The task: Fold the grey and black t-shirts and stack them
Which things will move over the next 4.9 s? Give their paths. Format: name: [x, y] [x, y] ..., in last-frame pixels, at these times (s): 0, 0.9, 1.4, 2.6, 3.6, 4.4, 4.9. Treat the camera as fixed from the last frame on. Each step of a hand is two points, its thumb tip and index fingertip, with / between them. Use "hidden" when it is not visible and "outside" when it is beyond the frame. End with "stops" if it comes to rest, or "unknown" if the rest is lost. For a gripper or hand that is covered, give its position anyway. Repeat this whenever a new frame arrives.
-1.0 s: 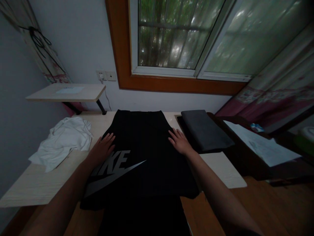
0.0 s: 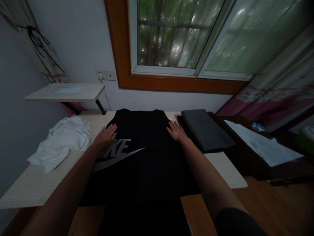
left hand: [115, 134]/[118, 127] [110, 142]/[114, 135] [136, 138]/[136, 131] [113, 145]/[113, 136] stops
right hand: [167, 128]/[169, 122] [172, 134]/[171, 128] [139, 135]/[141, 127] [171, 137]/[170, 131] [173, 138]/[171, 132] [165, 136]/[166, 127] [131, 139]/[133, 131]

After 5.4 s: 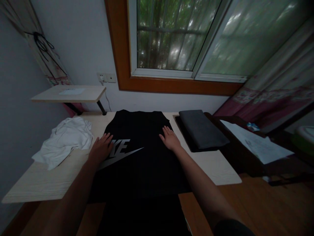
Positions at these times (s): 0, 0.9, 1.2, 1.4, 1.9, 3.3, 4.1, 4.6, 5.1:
black Nike t-shirt: [140, 150] [140, 150] [140, 150] [139, 150] [139, 150] [140, 153] [124, 155] [125, 155] [128, 155]
left hand: [112, 143]/[113, 136] [142, 141]/[142, 132] [123, 139]/[122, 131] [115, 138]/[113, 130] [113, 139]/[112, 131] [112, 142]/[112, 134] [108, 143]/[112, 137] stops

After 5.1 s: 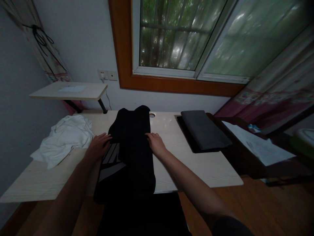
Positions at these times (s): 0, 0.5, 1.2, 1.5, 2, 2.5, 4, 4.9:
black Nike t-shirt: [129, 154] [149, 153] [146, 152] [144, 149] [143, 149] [143, 150] [142, 149] [139, 142]
left hand: [109, 142]/[113, 138] [111, 144]/[115, 138] [122, 144]/[127, 141] [123, 136]/[127, 134] [123, 137]/[127, 133] [122, 137]/[127, 133] [126, 147]/[135, 145] [124, 138]/[131, 136]
right hand: [149, 139]/[146, 134] [166, 139]/[164, 135] [161, 138]/[159, 132] [160, 133]/[158, 128] [157, 149]/[150, 141] [157, 144]/[154, 144] [160, 150]/[156, 146] [158, 158]/[157, 155]

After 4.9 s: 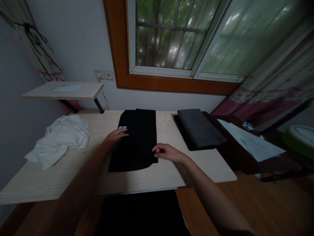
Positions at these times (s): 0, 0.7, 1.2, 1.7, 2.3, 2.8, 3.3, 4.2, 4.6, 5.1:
black Nike t-shirt: [136, 141] [135, 141] [135, 141] [134, 142] [133, 143] [134, 147] [136, 151] [140, 156] stops
left hand: [121, 137]/[128, 135] [119, 139]/[129, 135] [119, 137]/[124, 135] [119, 144]/[121, 137] [118, 155]/[123, 152] [121, 166]/[124, 163] [121, 145]/[124, 143] [126, 141]/[128, 141] [131, 134]/[132, 130] [136, 138]/[135, 136]
right hand: [154, 156]/[153, 153] [156, 159]/[160, 157] [155, 162]/[154, 160] [156, 168]/[149, 161] [150, 154]/[149, 153] [153, 157]/[155, 159] [155, 146]/[154, 146] [155, 150]/[162, 156] [154, 145]/[154, 147] [153, 140]/[155, 144]

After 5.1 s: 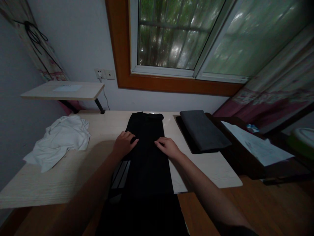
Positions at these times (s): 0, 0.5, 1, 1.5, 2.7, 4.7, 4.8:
left hand: [137, 140]/[136, 138] [138, 143]/[138, 138] [136, 143]/[135, 144] [140, 146]/[137, 147] [141, 139]/[141, 138] [129, 121]/[130, 118] [130, 120]/[130, 118]
right hand: [155, 142]/[157, 147] [150, 123]/[149, 116] [147, 127]/[146, 122] [145, 124]/[144, 121] [155, 121]/[151, 119] [164, 115]/[165, 113] [164, 115]/[166, 114]

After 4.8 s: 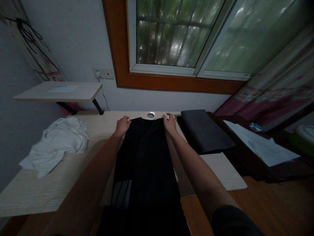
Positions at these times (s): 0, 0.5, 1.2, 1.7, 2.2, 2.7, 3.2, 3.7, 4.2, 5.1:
black Nike t-shirt: [146, 165] [145, 165] [145, 165] [145, 166] [146, 166] [141, 166] [139, 165] [135, 163] stops
left hand: [130, 121]/[129, 119] [128, 121]/[129, 120] [130, 121]/[131, 120] [152, 146]/[153, 141] [140, 137]/[140, 131] [122, 149]/[124, 140] [122, 144]/[122, 134] [124, 130]/[120, 124] [120, 128]/[119, 122] [121, 122]/[120, 119]
right hand: [165, 116]/[167, 114] [164, 122]/[160, 117] [163, 119]/[164, 115] [163, 121]/[161, 121] [150, 109]/[147, 110] [135, 123]/[131, 121] [144, 132]/[141, 129] [144, 134]/[141, 130] [144, 135]/[141, 130] [144, 137]/[140, 131]

